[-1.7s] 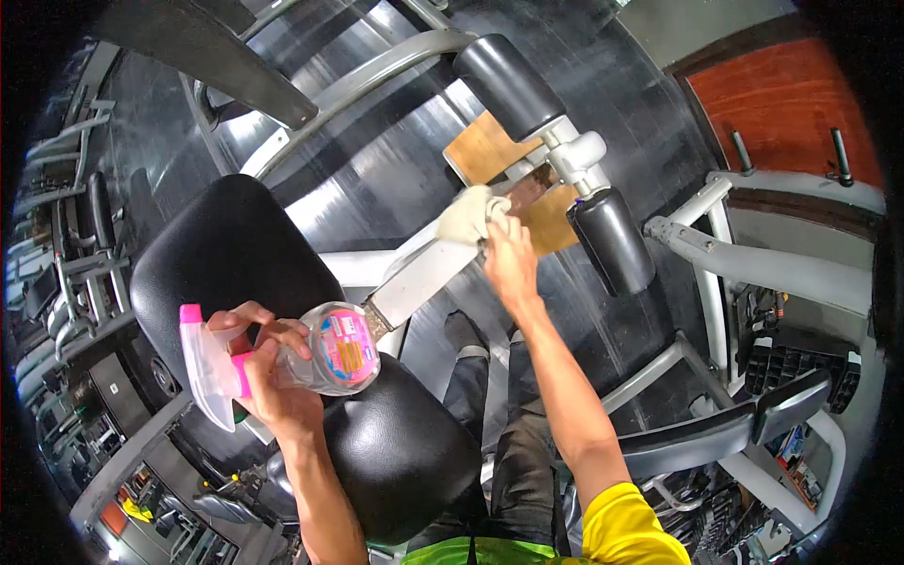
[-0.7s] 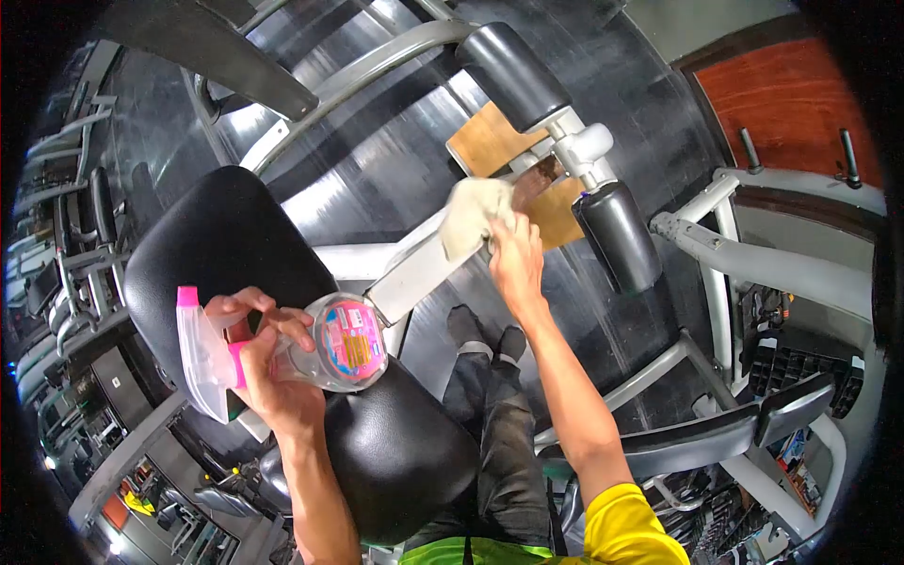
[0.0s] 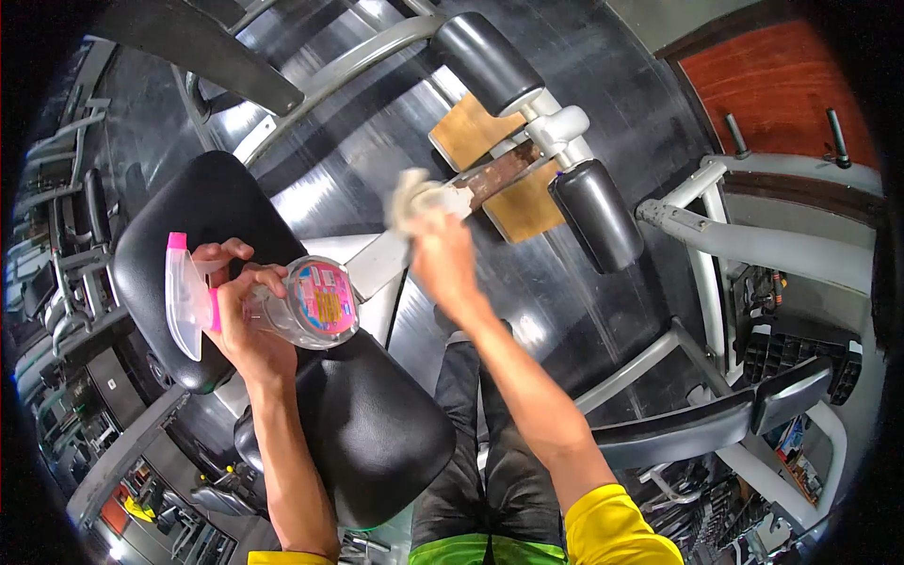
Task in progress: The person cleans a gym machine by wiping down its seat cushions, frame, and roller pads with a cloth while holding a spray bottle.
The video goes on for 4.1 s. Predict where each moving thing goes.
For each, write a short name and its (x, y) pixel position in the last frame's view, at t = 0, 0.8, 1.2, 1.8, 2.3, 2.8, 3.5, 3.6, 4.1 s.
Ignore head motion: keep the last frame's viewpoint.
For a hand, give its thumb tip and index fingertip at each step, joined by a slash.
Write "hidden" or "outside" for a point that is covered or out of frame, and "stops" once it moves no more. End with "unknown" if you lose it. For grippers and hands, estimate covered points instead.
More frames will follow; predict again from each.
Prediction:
clear spray bottle with pink nozzle: (266, 304) (265, 302) (279, 302) (292, 299) (300, 303) (288, 308) (289, 301) stops
beige cleaning cloth: (424, 202) (414, 207) (376, 262) (488, 224) (390, 282) (451, 245) (445, 229) (404, 283) (471, 224)
left hand: (242, 277)/(221, 242) (243, 276)/(222, 241) (256, 277)/(239, 240) (267, 272)/(249, 235) (270, 276)/(253, 234) (262, 278)/(240, 240) (268, 275)/(249, 235) (270, 275)/(251, 236) (284, 276)/(266, 233)
right hand: (425, 243)/(415, 227) (456, 231)/(439, 211) (417, 295)/(387, 273) (470, 225)/(467, 218) (376, 314)/(369, 312) (437, 257)/(427, 247) (427, 259)/(429, 243) (390, 294)/(388, 279) (437, 244)/(450, 237)

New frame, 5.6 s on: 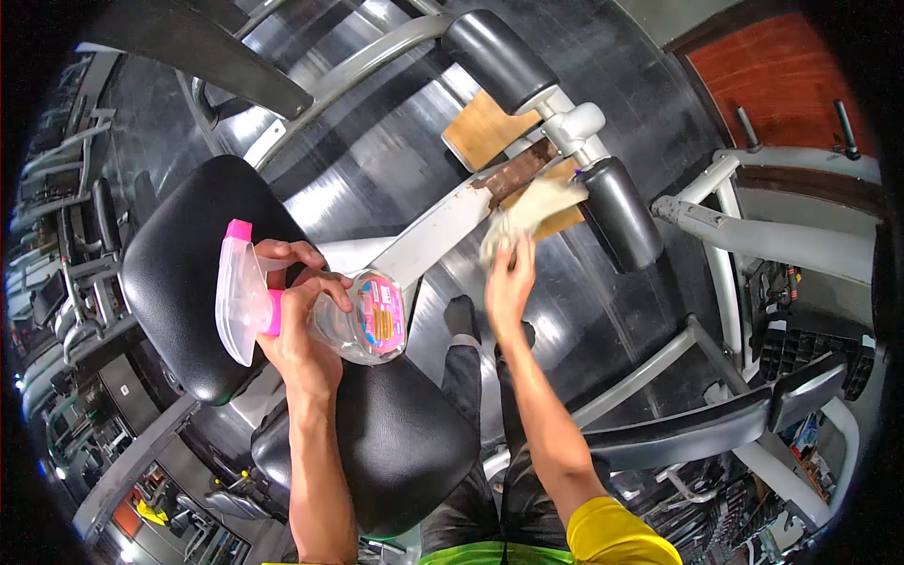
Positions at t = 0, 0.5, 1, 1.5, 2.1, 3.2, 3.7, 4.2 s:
clear spray bottle with pink nozzle: (314, 308) (312, 302) (313, 302) (325, 307) (497, 337) (571, 287) (559, 279) (565, 284)
beige cleaning cloth: (530, 212) (385, 246) (397, 248) (399, 239) (614, 298) (658, 232) (600, 180) (690, 235)
left hand: (308, 283)/(288, 241) (306, 279)/(286, 240) (317, 280)/(296, 242) (329, 294)/(302, 253) (549, 368)/(535, 317) (591, 296)/(587, 290) (579, 288)/(578, 281) (582, 295)/(583, 287)
right hand: (501, 243)/(503, 231) (424, 280)/(409, 267) (434, 290)/(408, 275) (434, 286)/(413, 269) (617, 323)/(613, 311) (637, 267)/(643, 253) (589, 220)/(587, 207) (697, 261)/(699, 238)

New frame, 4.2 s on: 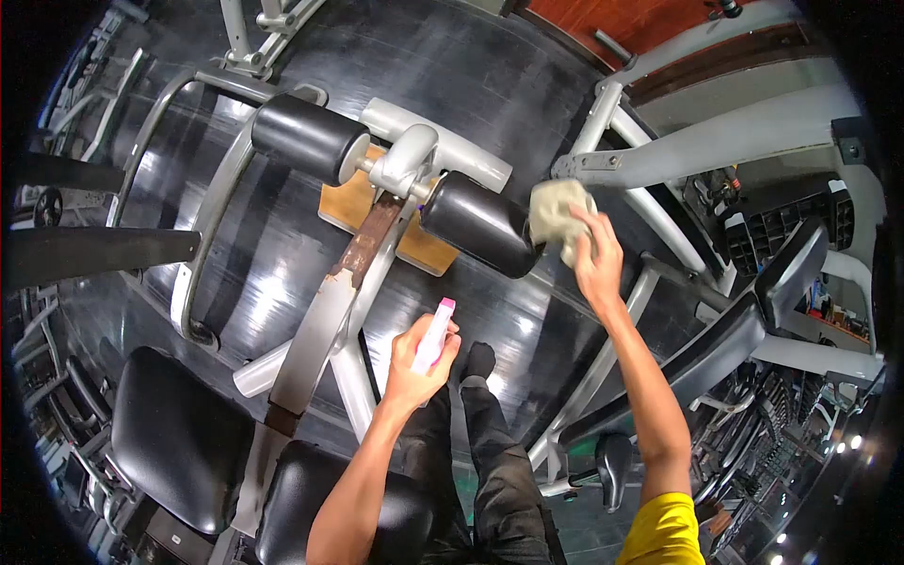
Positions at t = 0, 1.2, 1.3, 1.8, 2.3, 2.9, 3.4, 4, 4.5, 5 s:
beige cleaning cloth: (559, 213) (528, 195) (531, 200) (460, 179) (532, 224) (526, 226) (430, 185) (555, 218) (454, 226) (540, 184)
right hand: (581, 236)/(571, 212) (536, 216)/(536, 201) (532, 241)/(531, 216) (454, 219)/(444, 194) (557, 263)/(547, 242) (534, 265)/(531, 244) (428, 223)/(415, 206) (569, 235)/(565, 215) (474, 269)/(462, 256) (541, 215)/(538, 186)

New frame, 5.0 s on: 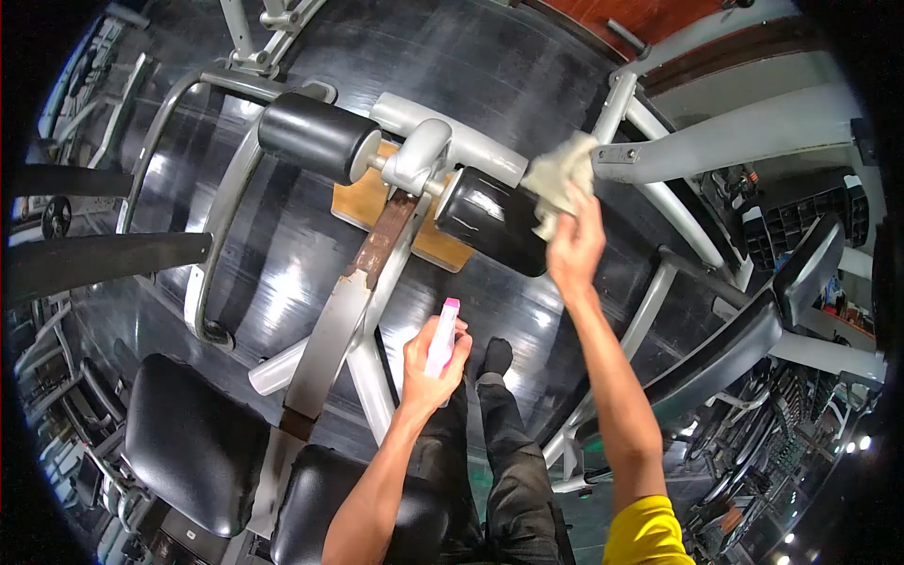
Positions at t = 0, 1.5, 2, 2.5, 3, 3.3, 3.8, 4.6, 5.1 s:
clear spray bottle with pink nozzle: (441, 340) (445, 345) (441, 343) (435, 340) (419, 335) (426, 340) (433, 346) (440, 349) (444, 352)
beige cleaning cloth: (559, 181) (559, 241) (443, 187) (535, 269) (457, 191) (532, 255) (437, 179) (436, 151) (557, 206)
left hand: (467, 340)/(461, 331) (470, 343)/(467, 334) (469, 341)/(465, 334) (461, 338)/(456, 331) (445, 333)/(442, 325) (451, 339)/(447, 331) (457, 345)/(454, 337) (463, 346)/(459, 339) (468, 349)/(465, 342)
right hand: (561, 213)/(558, 184) (559, 289)/(554, 263) (447, 231)/(431, 215) (544, 303)/(532, 293) (472, 234)/(457, 223) (559, 285)/(544, 274) (457, 212)/(440, 193) (473, 176)/(464, 153) (576, 242)/(567, 222)

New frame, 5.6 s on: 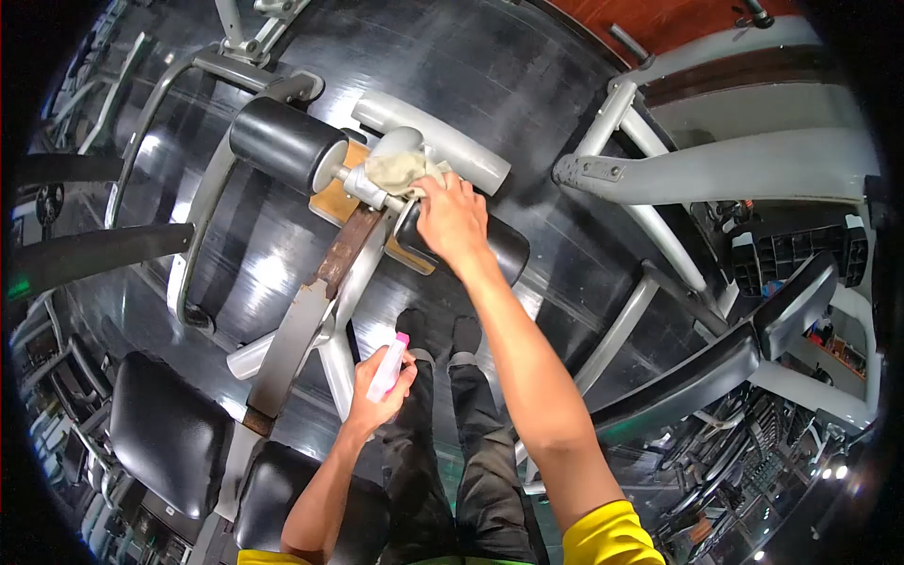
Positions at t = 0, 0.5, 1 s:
beige cleaning cloth: (403, 171) (508, 226) (479, 171)
right hand: (432, 201)/(425, 183) (510, 275)/(505, 252) (466, 230)/(464, 198)

